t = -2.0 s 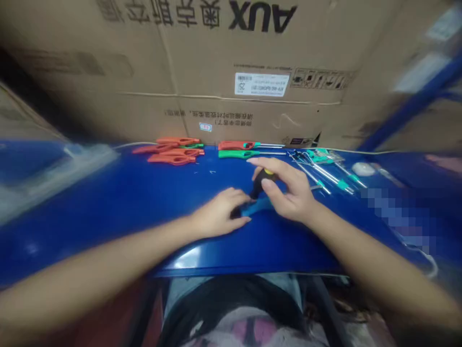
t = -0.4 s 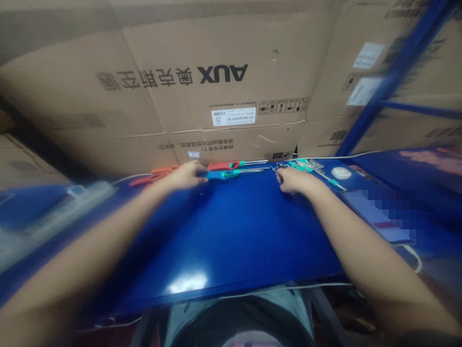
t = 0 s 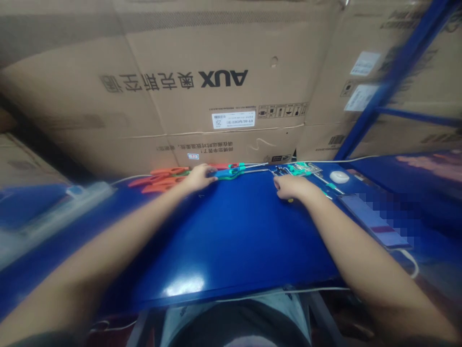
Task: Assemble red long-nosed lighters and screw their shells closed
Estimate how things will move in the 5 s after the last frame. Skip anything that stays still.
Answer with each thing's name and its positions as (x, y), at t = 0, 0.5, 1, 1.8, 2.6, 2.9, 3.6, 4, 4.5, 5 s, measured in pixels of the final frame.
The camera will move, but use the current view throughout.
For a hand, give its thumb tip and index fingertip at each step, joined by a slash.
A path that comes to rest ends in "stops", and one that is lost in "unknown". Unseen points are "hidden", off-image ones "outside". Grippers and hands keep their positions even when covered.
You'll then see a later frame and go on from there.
red lighter shell half: (147, 181) (147, 181) (147, 181) (147, 181) (148, 182) (171, 171) (232, 222) (229, 213) (231, 212) (234, 212)
red lighter shell half: (147, 179) (147, 179) (147, 179) (147, 179) (147, 180) (169, 169) (229, 218) (224, 210) (226, 210) (227, 204)
left hand: (217, 178)/(217, 173) (214, 177)/(215, 173) (216, 177)/(211, 174) (200, 189)/(198, 186) (155, 181)/(155, 181) (171, 175)/(170, 177) (232, 227)/(233, 228) (224, 221)/(228, 207) (224, 219)/(228, 205) (223, 218)/(224, 200)
right hand: (284, 196)/(278, 191) (280, 194)/(276, 190) (279, 193)/(276, 190) (260, 200)/(263, 199) (254, 204)/(261, 206) (250, 205)/(253, 206) (241, 226)/(241, 225) (250, 223)/(253, 217) (247, 218)/(255, 216) (252, 195)/(255, 199)

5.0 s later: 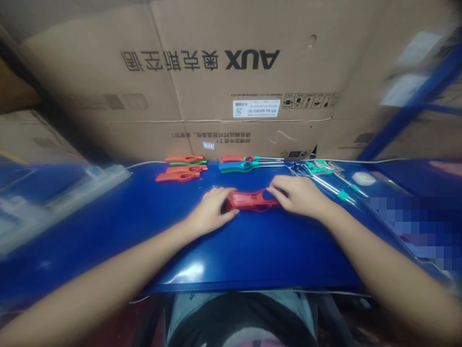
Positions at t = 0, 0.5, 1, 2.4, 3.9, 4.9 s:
red lighter shell half: (249, 205) (252, 224) (250, 220) (252, 216) (243, 218) (245, 219)
metal nozzle tube with teal collar: hidden hidden hidden hidden (279, 170) (263, 197)
left hand: (237, 210)/(238, 192) (241, 208)/(243, 201) (240, 216)/(248, 209) (244, 224)/(247, 213) (233, 225)/(236, 213) (243, 208)/(242, 210)
right hand: (270, 190)/(272, 194) (267, 214)/(268, 209) (264, 212)/(264, 212) (314, 182)/(314, 179) (283, 177)/(281, 181) (267, 201)/(262, 195)

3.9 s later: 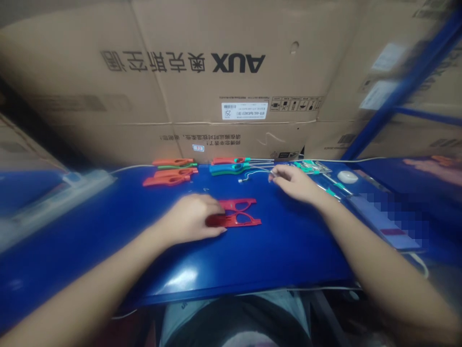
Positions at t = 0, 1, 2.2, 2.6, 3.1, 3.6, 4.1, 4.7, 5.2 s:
metal nozzle tube with teal collar: (269, 172) (254, 199) (258, 221) (257, 221) (255, 222) (254, 224) (257, 224) (248, 223) (247, 224)
left hand: (225, 228)/(228, 216) (234, 211)/(233, 212) (227, 217)/(236, 215) (228, 218)/(236, 215) (226, 216)/(237, 214) (227, 215)/(236, 215) (228, 219)/(236, 216) stops
right hand: (273, 178)/(271, 182) (257, 203)/(252, 197) (262, 224)/(261, 225) (263, 220)/(268, 227) (270, 224)/(267, 230) (266, 228)/(265, 232) (259, 224)/(262, 225) (256, 222)/(251, 221) (254, 223)/(252, 220)

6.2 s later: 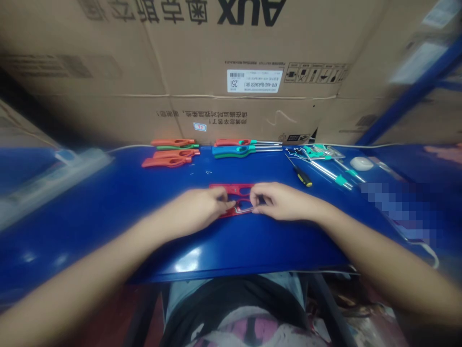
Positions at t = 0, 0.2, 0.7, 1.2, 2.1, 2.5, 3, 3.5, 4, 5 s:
red lighter shell half: (232, 212) (232, 211) (236, 208) stops
left hand: (230, 208)/(231, 211) (231, 205)/(227, 212) (230, 212)/(233, 209) (232, 211)/(241, 209) (231, 211)/(246, 212) (232, 212)/(246, 211) (234, 211)/(243, 211) (233, 212)/(244, 211) (233, 211)/(245, 212) (232, 211)/(234, 211)
right hand: (256, 211)/(256, 208) (257, 211)/(256, 209) (259, 209)/(258, 208) (262, 213)/(260, 212) (255, 210)/(256, 207) (255, 207)/(256, 207) (256, 207)/(258, 205) (256, 206)/(258, 206) (256, 205)/(256, 208) (249, 201)/(248, 206)

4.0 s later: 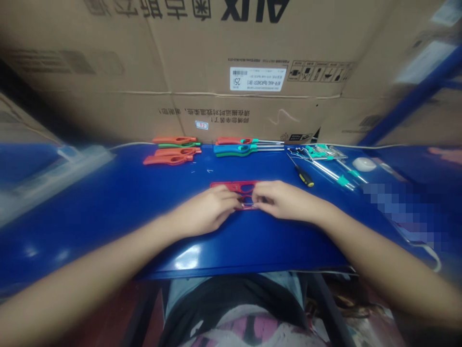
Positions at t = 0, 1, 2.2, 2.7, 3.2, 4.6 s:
metal nozzle tube with teal collar: (251, 205) (250, 205) (281, 203) stops
left hand: (234, 210)/(246, 211) (233, 210)/(235, 209) (234, 208)/(244, 209) (234, 208)/(248, 208) (236, 208)/(242, 208) (240, 218)/(241, 216)
right hand: (257, 205)/(257, 207) (250, 200)/(249, 205) (316, 159)/(309, 154) unknown

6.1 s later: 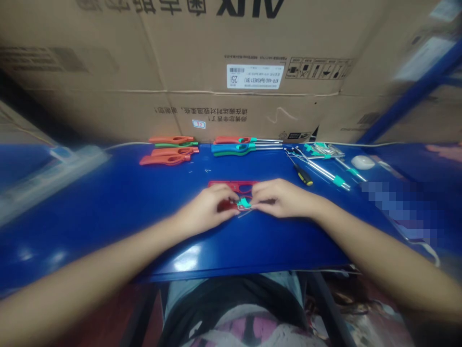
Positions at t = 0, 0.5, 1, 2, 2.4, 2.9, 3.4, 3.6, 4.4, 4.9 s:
red lighter shell half: (230, 206) (230, 206) (240, 209) (241, 209) (234, 207) (237, 206) (237, 207) (237, 207) (238, 204) (240, 203)
left hand: (237, 210)/(239, 203) (238, 211)/(239, 202) (240, 213)/(247, 207) (240, 213)/(247, 206) (238, 212)/(244, 204) (238, 210)/(243, 211) (237, 210)/(245, 211) (237, 211)/(245, 210) (235, 211)/(242, 208) (236, 208)/(244, 206)
right hand: (254, 207)/(253, 213) (255, 207)/(255, 213) (253, 208)/(254, 210) (248, 207)/(256, 207) (256, 215)/(250, 212) (260, 205)/(261, 204) (261, 204)/(261, 203) (262, 204)/(262, 204) (293, 160)/(287, 158) (317, 161)/(314, 149)

